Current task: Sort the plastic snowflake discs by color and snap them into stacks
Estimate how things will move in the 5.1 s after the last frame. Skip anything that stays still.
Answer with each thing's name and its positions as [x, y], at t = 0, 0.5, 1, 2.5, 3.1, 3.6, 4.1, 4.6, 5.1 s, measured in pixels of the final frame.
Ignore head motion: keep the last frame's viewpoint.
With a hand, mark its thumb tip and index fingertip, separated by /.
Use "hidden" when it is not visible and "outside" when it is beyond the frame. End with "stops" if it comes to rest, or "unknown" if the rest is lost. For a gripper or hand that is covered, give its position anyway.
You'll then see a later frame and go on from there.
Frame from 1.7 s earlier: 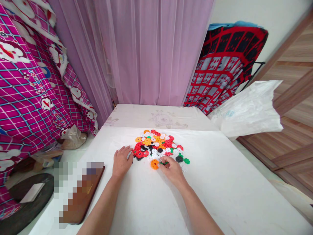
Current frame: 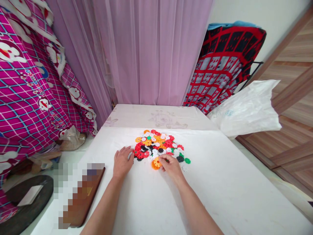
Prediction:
right hand: [158, 157]/[158, 159] [161, 160]/[158, 159] [160, 159]/[158, 160] [158, 159]/[159, 161] [161, 145]/[159, 144] [154, 140]/[155, 139] [154, 141]/[155, 139] [158, 146]/[157, 147] [151, 143]/[151, 143]

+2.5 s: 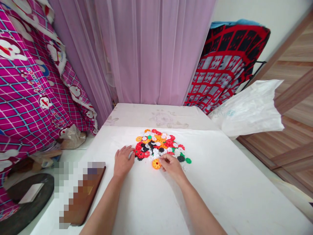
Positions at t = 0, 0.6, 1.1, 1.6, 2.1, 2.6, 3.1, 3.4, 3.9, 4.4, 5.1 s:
orange snowflake disc: hidden hidden hidden hidden hidden hidden [164, 141] [161, 160] [157, 163] hidden hidden
orange snowflake disc: hidden hidden hidden hidden hidden hidden hidden hidden [156, 144] [157, 144] [161, 155]
right hand: [158, 159]/[160, 161] [162, 145]/[160, 143] [155, 140]/[155, 139] [155, 141]/[156, 139] [158, 145]/[158, 147] [152, 143]/[152, 143] [166, 141]/[164, 143] [162, 156]/[163, 158] [160, 158]/[160, 160] [160, 146]/[158, 142] [164, 151]/[162, 153]

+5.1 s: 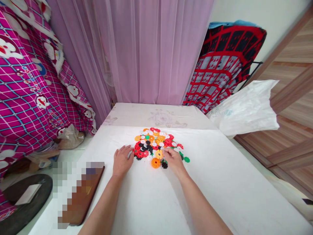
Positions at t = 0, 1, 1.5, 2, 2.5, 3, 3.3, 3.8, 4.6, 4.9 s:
stack of orange snowflake discs: [156, 163] [156, 163] [156, 162] [155, 162] [156, 162] [157, 163] [164, 158] [189, 142] [192, 140] [193, 139]
orange snowflake disc: [159, 154] [156, 161] hidden hidden hidden hidden hidden hidden hidden hidden
right hand: [163, 150]/[161, 152] [158, 168]/[161, 154] [155, 166]/[160, 151] [155, 166]/[159, 150] [155, 166]/[157, 151] [156, 167]/[158, 153] [163, 162]/[166, 149] [186, 143]/[192, 135] [193, 139]/[197, 134] [163, 142]/[163, 135]

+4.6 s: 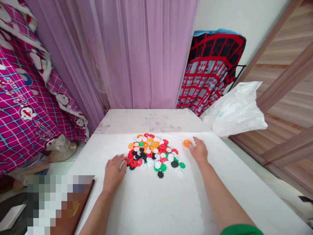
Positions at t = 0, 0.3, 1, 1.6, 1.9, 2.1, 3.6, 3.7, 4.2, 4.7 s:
orange snowflake disc: hidden hidden hidden hidden hidden hidden [150, 152] [150, 153] [152, 153] [147, 175]
left hand: [125, 162]/[127, 158] [125, 162]/[128, 158] [130, 162]/[128, 154] [140, 171]/[135, 155] [137, 160]/[135, 150] [126, 155]/[127, 150] stops
right hand: [188, 143]/[192, 137] [158, 148]/[157, 141] [137, 158]/[135, 151] [156, 172]/[153, 167] [161, 157]/[160, 153] [158, 156]/[159, 150] [150, 155]/[149, 150] [150, 156]/[149, 151] [151, 155]/[150, 150] [149, 180]/[148, 174]

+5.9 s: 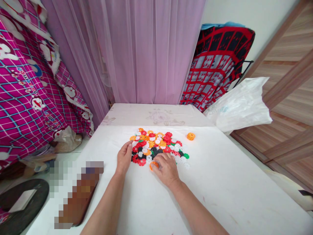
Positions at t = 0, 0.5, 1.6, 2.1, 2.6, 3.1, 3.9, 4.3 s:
orange snowflake disc: hidden hidden hidden hidden [163, 144] [168, 151] [154, 166] [154, 166]
right hand: [153, 163]/[153, 162] [145, 153]/[147, 147] [155, 170]/[154, 156] [155, 167]/[154, 156] [162, 146]/[164, 141] [166, 155]/[169, 144] [156, 171]/[155, 158] [155, 171]/[154, 158]

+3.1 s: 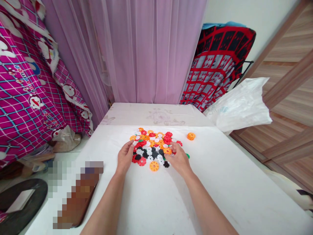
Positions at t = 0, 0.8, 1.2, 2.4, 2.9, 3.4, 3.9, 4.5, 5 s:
orange snowflake disc: [168, 151] [154, 166] [154, 166] hidden hidden hidden hidden hidden hidden
orange snowflake disc: hidden hidden hidden [161, 143] [162, 152] [155, 166] [154, 166] hidden hidden
right hand: [166, 155]/[169, 144] [156, 171]/[155, 158] [156, 171]/[154, 158] [160, 145]/[162, 140] [162, 156]/[163, 147] [156, 170]/[156, 159] [156, 171]/[155, 158] [164, 152]/[161, 150] [170, 149]/[167, 149]

